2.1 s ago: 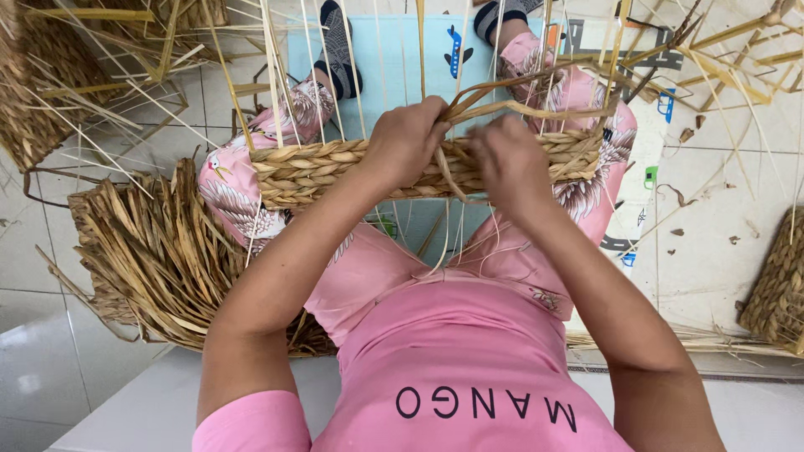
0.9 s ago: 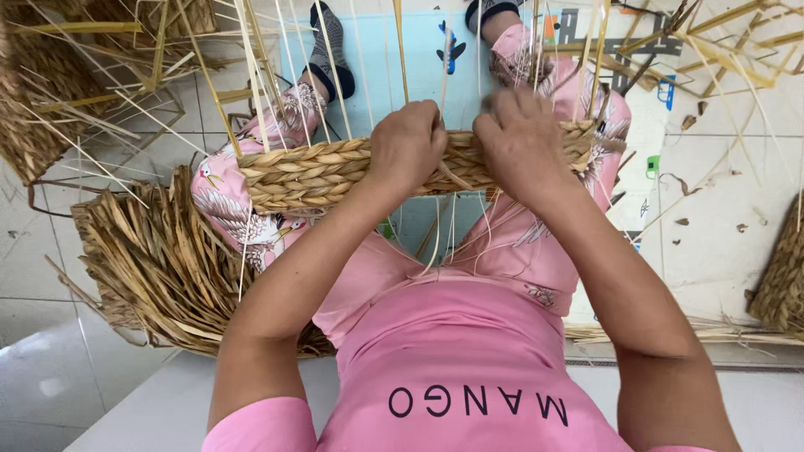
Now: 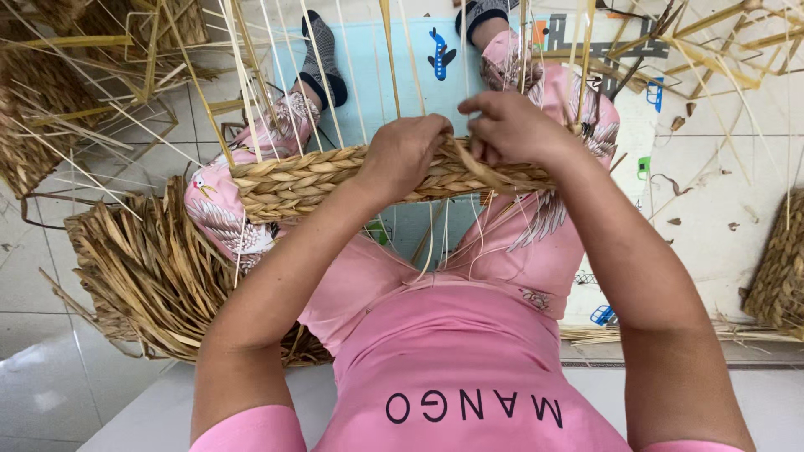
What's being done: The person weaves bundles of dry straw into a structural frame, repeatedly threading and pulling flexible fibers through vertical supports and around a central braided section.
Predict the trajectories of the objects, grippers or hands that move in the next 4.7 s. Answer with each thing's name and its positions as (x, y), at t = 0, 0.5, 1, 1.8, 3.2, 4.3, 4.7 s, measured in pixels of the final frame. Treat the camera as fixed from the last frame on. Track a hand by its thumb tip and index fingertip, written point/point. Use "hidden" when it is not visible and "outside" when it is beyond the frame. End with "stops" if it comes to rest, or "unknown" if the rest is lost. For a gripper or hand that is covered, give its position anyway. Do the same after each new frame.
woven straw basket frame: (404, 171) (401, 173) (402, 172) (397, 165) (405, 172) (380, 181) (363, 160)
red-handled scissors: hidden hidden hidden (610, 185) (603, 134) (565, 200) hidden
left hand: (443, 135)/(446, 129) (449, 126)/(444, 111) (446, 131)/(455, 125) (390, 129)/(384, 126) (403, 139)/(403, 133) (394, 131)/(382, 115) (58, 144)/(46, 148)
right hand: (470, 126)/(459, 115) (499, 158)/(478, 149) (574, 85)/(586, 82) (647, 142)/(647, 147) (572, 170)/(621, 136) (663, 134)/(661, 131) (492, 216)/(505, 213)

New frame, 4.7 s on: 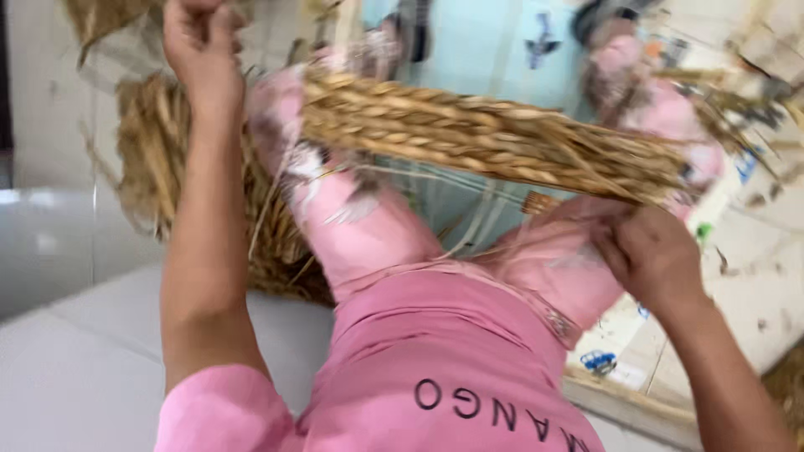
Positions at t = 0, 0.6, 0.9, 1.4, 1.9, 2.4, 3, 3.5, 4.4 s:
woven straw basket frame: (490, 136) (490, 136) (490, 136) (490, 136) (546, 132) (531, 145) (539, 144) (545, 142) (533, 140)
long dry straw strand: hidden hidden hidden (593, 172) outside (768, 123) (726, 143) (743, 142) (783, 112)
left hand: (225, 16)/(215, 16) (291, 152)/(281, 158) (297, 124)/(294, 115) (450, 263)/(474, 256) (577, 117)/(588, 105) (588, 124)/(589, 114) (603, 117)/(604, 110) (609, 122)/(628, 105) (634, 112)/(636, 105)
right hand: (594, 234)/(611, 236) (455, 220)/(448, 208) (461, 207)/(450, 199) (669, 113)/(660, 109) outside outside (610, 129)/(620, 124) (659, 153)/(677, 136) (719, 126)/(684, 114)

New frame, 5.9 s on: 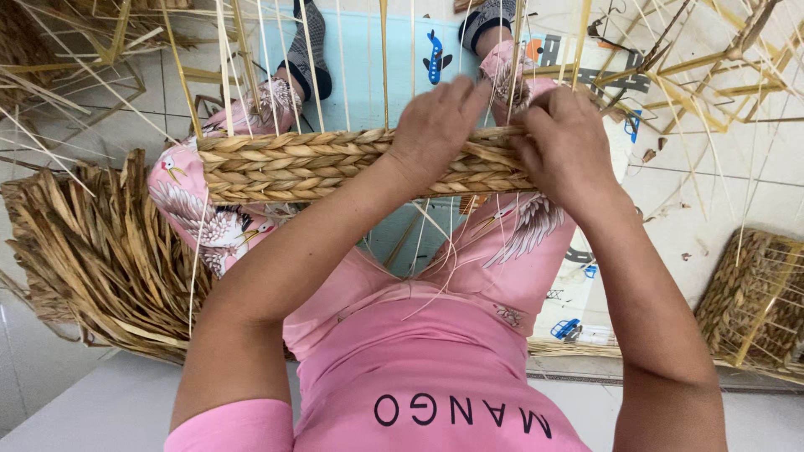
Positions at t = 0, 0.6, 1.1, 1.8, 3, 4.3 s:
left hand: (465, 122)/(469, 97) (476, 128)/(479, 124) (488, 116)/(496, 106) (486, 120)/(478, 120) (496, 123)/(498, 111) (494, 123)/(497, 122)
right hand: (511, 148)/(511, 123) (538, 95)/(527, 86) (510, 153)/(499, 144) (549, 155)/(552, 148) (525, 154)/(526, 139) (655, 76)/(665, 60)

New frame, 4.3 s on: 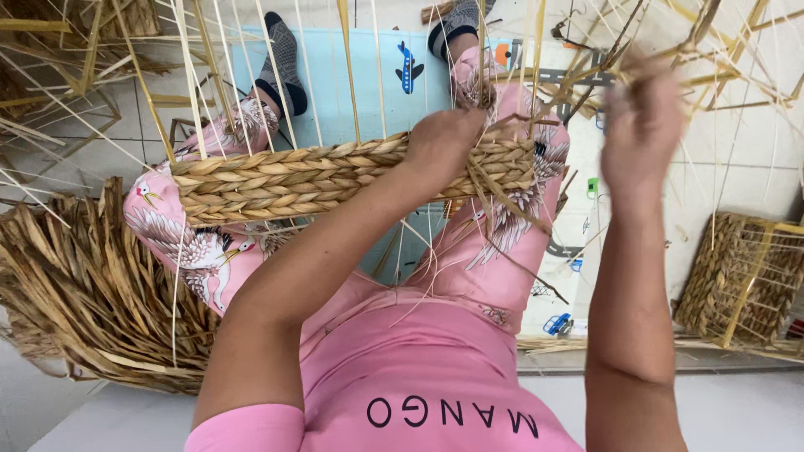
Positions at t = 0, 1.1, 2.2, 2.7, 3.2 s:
left hand: (466, 131)/(470, 129) (494, 131)/(493, 123) (490, 133)/(492, 127) (455, 109)/(447, 105) (21, 305)/(23, 293)
right hand: (611, 77)/(619, 61) (567, 99)/(549, 90) (559, 115)/(576, 78) (551, 159)/(569, 154) unknown

